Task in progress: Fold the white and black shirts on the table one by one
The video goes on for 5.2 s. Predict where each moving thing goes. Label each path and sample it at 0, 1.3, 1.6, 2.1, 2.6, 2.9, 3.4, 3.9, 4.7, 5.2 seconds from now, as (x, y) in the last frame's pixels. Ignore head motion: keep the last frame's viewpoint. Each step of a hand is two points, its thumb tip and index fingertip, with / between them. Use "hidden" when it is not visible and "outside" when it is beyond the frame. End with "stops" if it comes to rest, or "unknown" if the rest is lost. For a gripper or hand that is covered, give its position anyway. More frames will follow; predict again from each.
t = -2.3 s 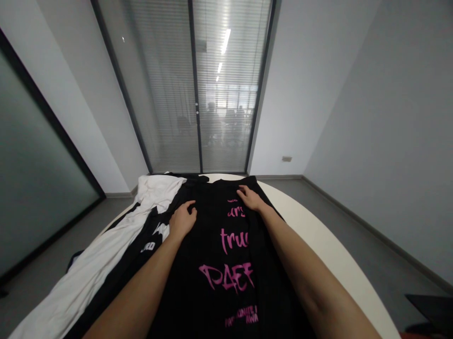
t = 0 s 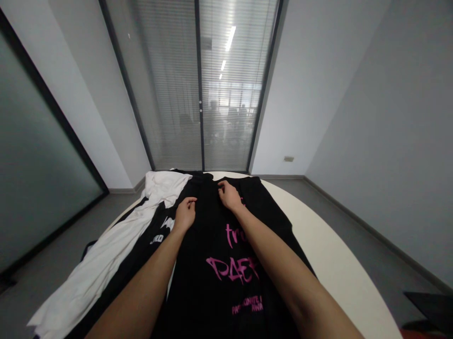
black shirt with pink lettering: (234, 254) (233, 255) (235, 253) (236, 254) (240, 253) (241, 253) (242, 253) (244, 254) (246, 254) (252, 260)
left hand: (193, 202)/(197, 200) (199, 207)/(199, 197) (211, 209)/(216, 201) (223, 227)/(228, 219) (228, 225)/(232, 217) (232, 228)/(230, 222) (236, 227)/(232, 229) (239, 231)/(235, 230) (238, 235)/(234, 232) (238, 239)/(248, 241)
right hand: (220, 191)/(219, 186) (209, 211)/(209, 200) (217, 193)/(219, 187) (214, 196)/(225, 189) (228, 189)/(229, 178) (227, 187)/(229, 183) (234, 184)/(235, 180) (232, 187)/(239, 181) (241, 186)/(242, 182) (243, 208)/(246, 203)

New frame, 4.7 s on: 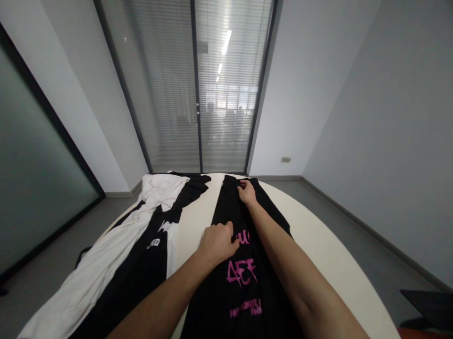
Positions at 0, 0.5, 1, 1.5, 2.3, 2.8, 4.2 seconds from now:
black shirt with pink lettering: (244, 256) (251, 262) (258, 274) (262, 285) (260, 263) (251, 253) (259, 276)
left hand: (236, 237)/(232, 234) (236, 241)/(246, 244) (239, 230)/(241, 230) (237, 228)/(240, 226) (227, 209)/(218, 209) (214, 199)/(209, 198) (259, 294)/(271, 279)
right hand: (238, 188)/(239, 183) (241, 210)/(244, 205) (242, 240)/(251, 250) (256, 286)/(250, 262) (279, 335)/(241, 305) (266, 336)/(229, 290) (299, 325)/(285, 308)

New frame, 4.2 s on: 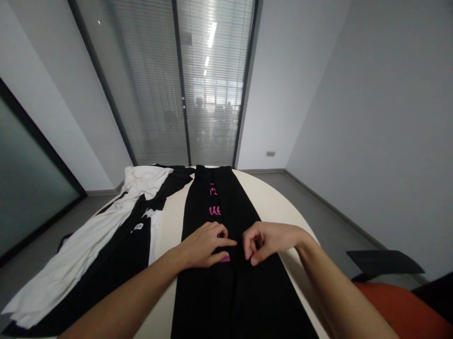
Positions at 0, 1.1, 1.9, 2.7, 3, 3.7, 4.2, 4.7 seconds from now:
black shirt with pink lettering: (228, 240) (221, 236) stops
left hand: (228, 255)/(239, 243) (190, 198)/(194, 194) (236, 266)/(240, 253) (235, 320)/(232, 313) (246, 331)/(243, 315) (263, 320)/(261, 328) (270, 322)/(264, 335) (269, 322)/(263, 335)
right hand: (251, 266)/(245, 259) (246, 209)/(242, 200) (243, 217)/(238, 211) (253, 227)/(250, 229) (257, 228)/(255, 227) (248, 218)/(250, 215) (252, 214)/(253, 216) (243, 213)/(243, 213)

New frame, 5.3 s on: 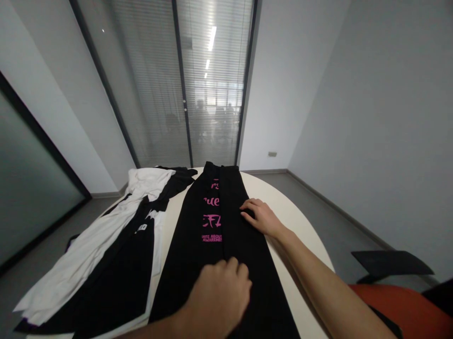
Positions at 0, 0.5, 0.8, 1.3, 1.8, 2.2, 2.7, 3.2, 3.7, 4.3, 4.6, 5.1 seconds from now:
left hand: (245, 284)/(237, 280) (211, 249)/(207, 254) (209, 282)/(220, 278) (208, 301)/(216, 319) (215, 321)/(231, 315) (215, 317)/(235, 252) unknown
right hand: (243, 213)/(240, 209) (225, 243)/(217, 224) (224, 241)/(216, 228) (224, 242)/(215, 234) (220, 236)/(213, 233) (214, 206)/(211, 200) (215, 187)/(212, 181) (213, 193)/(212, 180) (226, 202)/(219, 195) (221, 192)/(214, 188) (222, 187)/(219, 188) (238, 193)/(239, 191)

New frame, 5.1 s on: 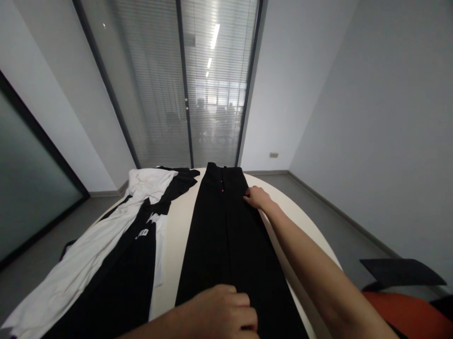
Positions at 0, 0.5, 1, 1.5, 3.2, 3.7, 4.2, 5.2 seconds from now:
black shirt with pink lettering: (228, 240) (230, 241) (230, 242) (232, 246) (232, 245) (232, 253) (233, 266) (231, 260)
left hand: outside/(252, 338) outside outside outside outside/(251, 335) unknown
right hand: (243, 197)/(244, 195) (254, 200)/(255, 201) (255, 214)/(258, 213) (249, 220)/(246, 205) (239, 234)/(232, 226) (238, 236)/(237, 236) (240, 221)/(240, 220) (217, 188)/(221, 193)

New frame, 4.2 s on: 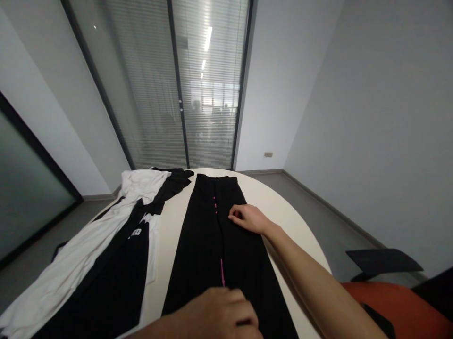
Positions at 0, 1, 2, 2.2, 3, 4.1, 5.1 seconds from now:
black shirt with pink lettering: (222, 259) (222, 255) (220, 248) (219, 247) (219, 249) (222, 247) (222, 254)
left hand: outside/(259, 332) (212, 219)/(209, 209) (211, 216)/(203, 199) (211, 216)/(201, 198) (212, 216)/(207, 199) (224, 233)/(227, 216) (215, 218)/(214, 221)
right hand: (231, 218)/(231, 217) (210, 187)/(213, 192) (200, 173)/(199, 175) (202, 169)/(204, 167) unknown

